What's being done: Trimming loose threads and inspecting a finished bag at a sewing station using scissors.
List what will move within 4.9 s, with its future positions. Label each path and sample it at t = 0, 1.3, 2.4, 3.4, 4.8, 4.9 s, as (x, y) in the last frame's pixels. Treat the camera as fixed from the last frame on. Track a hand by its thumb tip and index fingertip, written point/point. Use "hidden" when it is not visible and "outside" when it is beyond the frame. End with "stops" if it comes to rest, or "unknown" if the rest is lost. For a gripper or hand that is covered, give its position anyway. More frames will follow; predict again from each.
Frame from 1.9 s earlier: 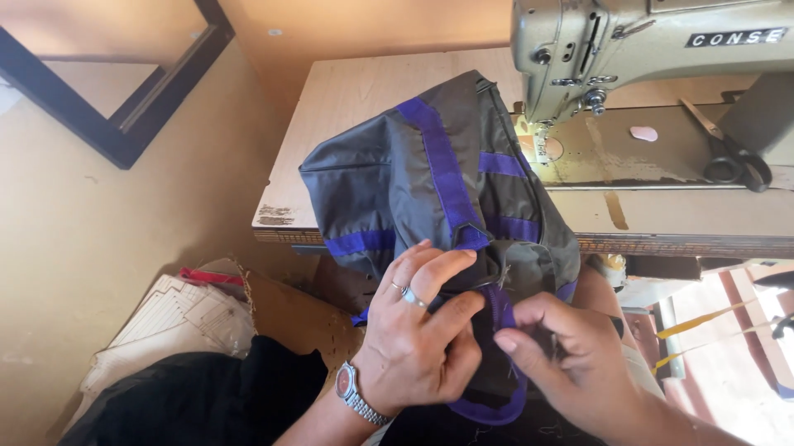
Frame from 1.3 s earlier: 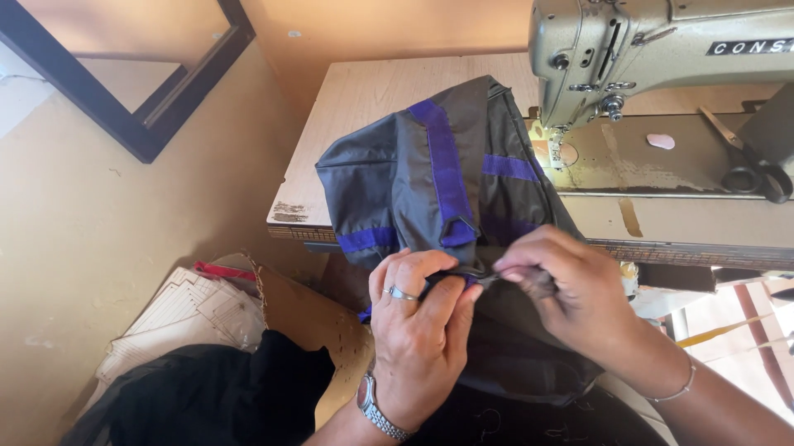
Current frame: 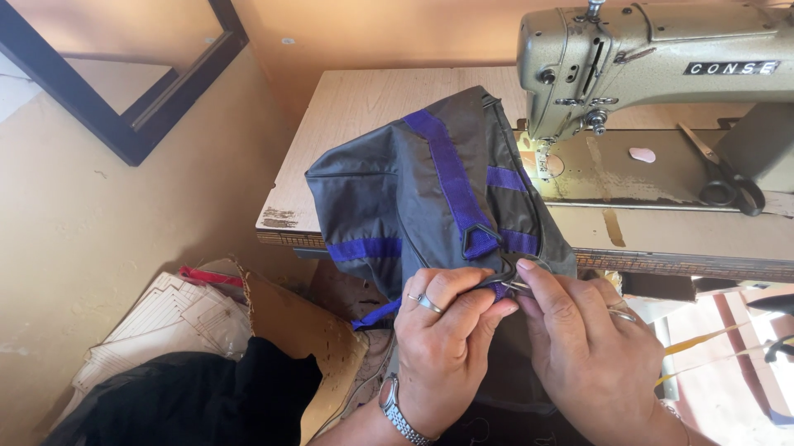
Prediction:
small metal thread snips: (517, 286) (557, 306) (548, 288) (591, 300) (541, 316) (565, 308)
left hand: (509, 299)/(496, 296) (491, 293)/(476, 297) (521, 293)/(517, 297) (526, 302)/(520, 298) (488, 300)/(503, 313) (463, 270)/(491, 322)
right hand: (523, 292)/(528, 264) (527, 266)/(527, 278) (562, 291)/(557, 269) (546, 312)/(564, 245) (530, 268)/(514, 268) (537, 271)/(518, 278)

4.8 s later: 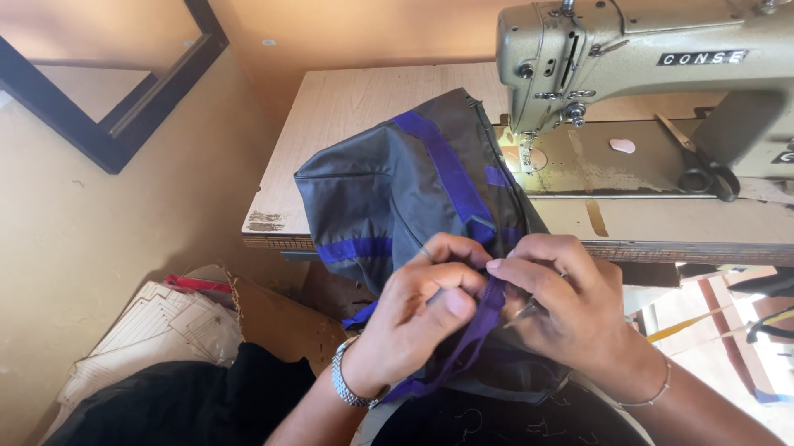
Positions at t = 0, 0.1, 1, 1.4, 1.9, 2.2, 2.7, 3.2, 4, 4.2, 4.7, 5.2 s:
gray bag with purple straps: (422, 225) (424, 227) (430, 228) (427, 229) (427, 228) (428, 228) (421, 228) (420, 228) (456, 206) (445, 191) (434, 212) (441, 209)
large black-handled scissors: (697, 161) (697, 161) (697, 161) (697, 161) (697, 161) (697, 161) (697, 161) (697, 161) (697, 161) (697, 161) (670, 125) (600, 296)
small metal thread snips: (524, 311) (546, 302) (605, 243) (584, 267) (580, 306) (557, 317) (554, 264) (491, 416) (677, 186) (666, 157) (647, 169) (647, 169)
left hand: (466, 297)/(485, 309) (443, 268)/(474, 319) (484, 283)/(493, 277) (512, 311)/(472, 276) (475, 268)/(479, 274) (476, 269)/(483, 274) (492, 300)/(487, 293) (499, 273)/(494, 266) (523, 247)/(520, 242) (535, 231)/(531, 224) (530, 222)/(532, 211) (544, 231)/(546, 219)
right hand: (512, 264)/(495, 264) (519, 267)/(500, 275) (553, 237)/(536, 245) (533, 248)/(518, 259) (519, 270)/(528, 261) (498, 285)/(506, 269) (503, 267)/(498, 261) (493, 422)/(472, 387) (631, 229)/(627, 227) (634, 187)/(632, 188) (689, 147)/(689, 148) (591, 311)/(594, 322)

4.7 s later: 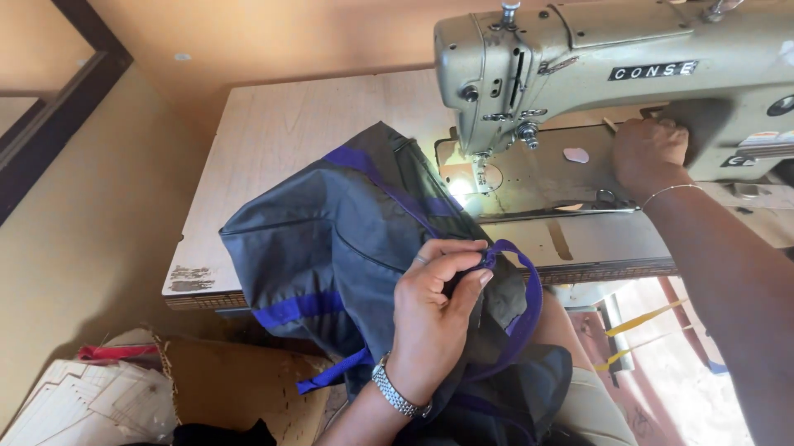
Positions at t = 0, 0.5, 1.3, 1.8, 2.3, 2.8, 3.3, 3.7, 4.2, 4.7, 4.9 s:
large black-handled scissors: (617, 130) (564, 358) (538, 328) (540, 319) (557, 321) (535, 319) (542, 350) (538, 338) (540, 340) (549, 336) (583, 342)
left hand: (485, 270)/(486, 258) (501, 278)/(502, 267) (496, 301)/(502, 294) (497, 320)/(495, 315) (487, 320)/(489, 313) (499, 324)/(493, 315) (498, 312)/(494, 307) (499, 320)/(496, 310) (495, 329)/(502, 330) (492, 332)/(495, 335) (486, 328)/(487, 326)
right hand: (636, 150)/(637, 150) (558, 360)/(562, 374) (516, 309)/(529, 322) (525, 310)/(535, 325) (512, 329)/(518, 307) (512, 309)/(519, 304) (525, 349)/(529, 360) (520, 329)/(523, 340) (518, 333)/(534, 331) (530, 304)/(534, 317) (578, 275)/(574, 275)

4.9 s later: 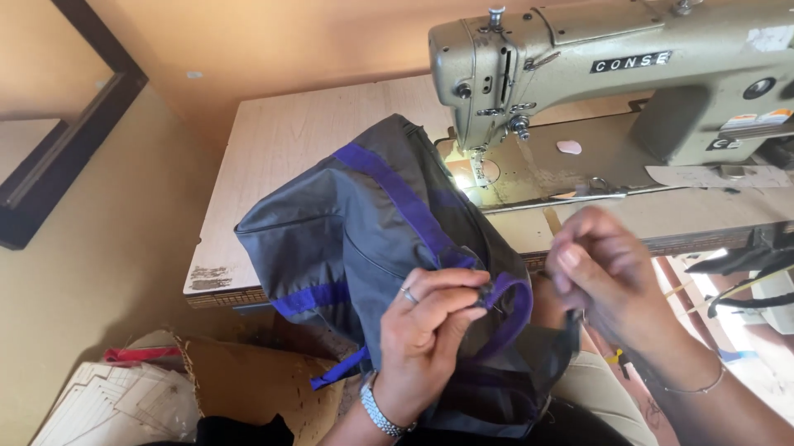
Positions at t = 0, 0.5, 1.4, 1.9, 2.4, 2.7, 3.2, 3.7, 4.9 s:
large black-handled scissors: (573, 316) (563, 308) (572, 327) (577, 337) (530, 406) (554, 341) (540, 280) (640, 132) (665, 173)
small metal thread snips: (589, 193) (589, 193) (589, 193) (589, 193) (589, 193) (589, 193) (589, 193) (589, 193) (547, 288)
left hand: (480, 304)/(481, 302) (496, 311)/(482, 309) (517, 345)/(484, 341) (477, 318)/(472, 305) (487, 349)/(473, 333) (457, 315)/(451, 313) (454, 307)/(459, 324) (471, 312)/(472, 312) (493, 306)/(481, 306)
right hand: (564, 251)/(560, 252) (511, 296)/(514, 319) (559, 350)/(514, 355) (526, 347)/(532, 353) (485, 393)/(485, 375) (503, 341)/(502, 314) (473, 291)/(473, 278) (640, 147)/(640, 130) (539, 289)/(548, 275)

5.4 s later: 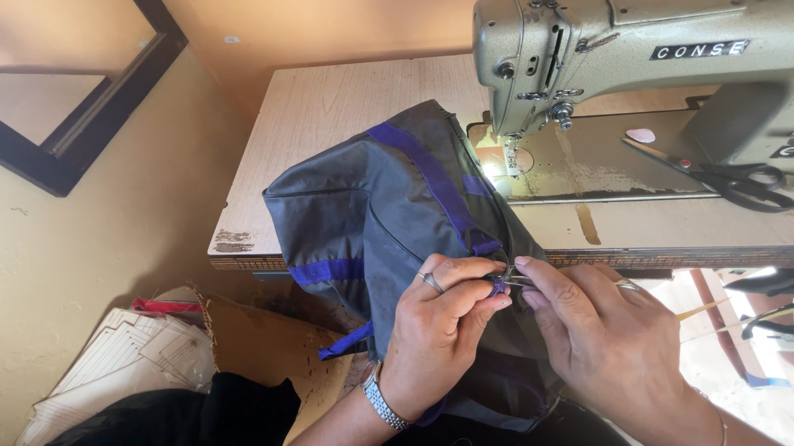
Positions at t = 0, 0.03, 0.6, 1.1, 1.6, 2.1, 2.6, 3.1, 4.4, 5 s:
small metal thread snips: (524, 284) (523, 284) (547, 272) (532, 293) (533, 302) (539, 346) (616, 263) (595, 247) (512, 244) (635, 258)
left hand: (504, 295)/(494, 295) (504, 295)/(494, 294) (526, 330)/(524, 336) (477, 305)/(474, 304) (477, 303)/(470, 306) (503, 394)/(494, 330) (479, 284)/(485, 274) (489, 288)/(492, 282) (495, 319)/(503, 307) (515, 304)/(518, 299)
right hand: (532, 289)/(527, 259) (532, 289)/(527, 258) (554, 286)/(542, 252) (490, 298)/(494, 280) (506, 274)/(502, 273) (506, 352)/(509, 286) (551, 255)/(540, 263) (534, 246)/(529, 247) (484, 246)/(483, 236) (583, 247)/(583, 291)

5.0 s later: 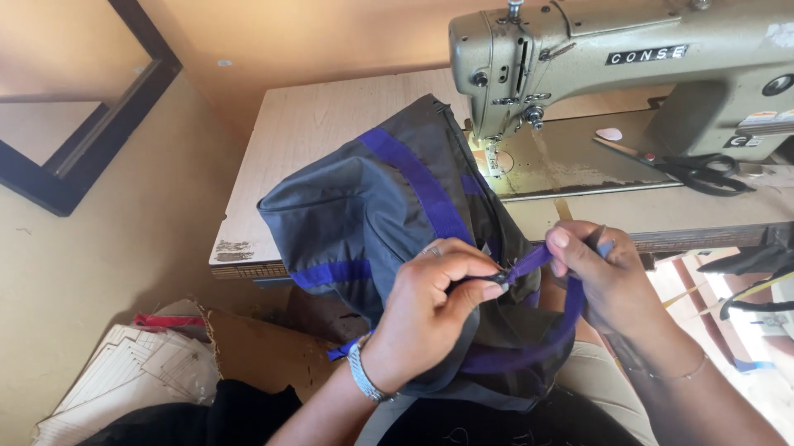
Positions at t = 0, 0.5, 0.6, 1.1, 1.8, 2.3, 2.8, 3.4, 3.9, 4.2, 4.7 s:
large black-handled scissors: (676, 166) (676, 166) (676, 166) (676, 166) (676, 166) (676, 166) (676, 166) (676, 166) (676, 166) (676, 166) (628, 152)
small metal thread snips: (598, 242) (553, 219) (574, 221) (601, 232) (565, 237) (568, 258) (566, 254) (551, 255) (550, 267) (532, 196) (549, 169)
left hand: (496, 287)/(499, 282) (506, 280)/(506, 275) (506, 275)/(505, 267) (518, 274)/(515, 267) (514, 272)/(511, 275) (519, 271)/(523, 273) (516, 267)/(522, 277) (514, 271)/(524, 275) (511, 275)/(507, 275) (489, 263)/(486, 256) (478, 254)/(477, 245)
right hand: (553, 235)/(558, 275) (529, 253)/(537, 218) (557, 271)/(559, 227) (534, 267)/(535, 242) (554, 278)/(532, 260) (540, 306)/(516, 299) (542, 296)/(512, 302) (537, 292)/(527, 320) (540, 305)/(523, 299) (546, 215)/(538, 204) (650, 174)/(630, 150)

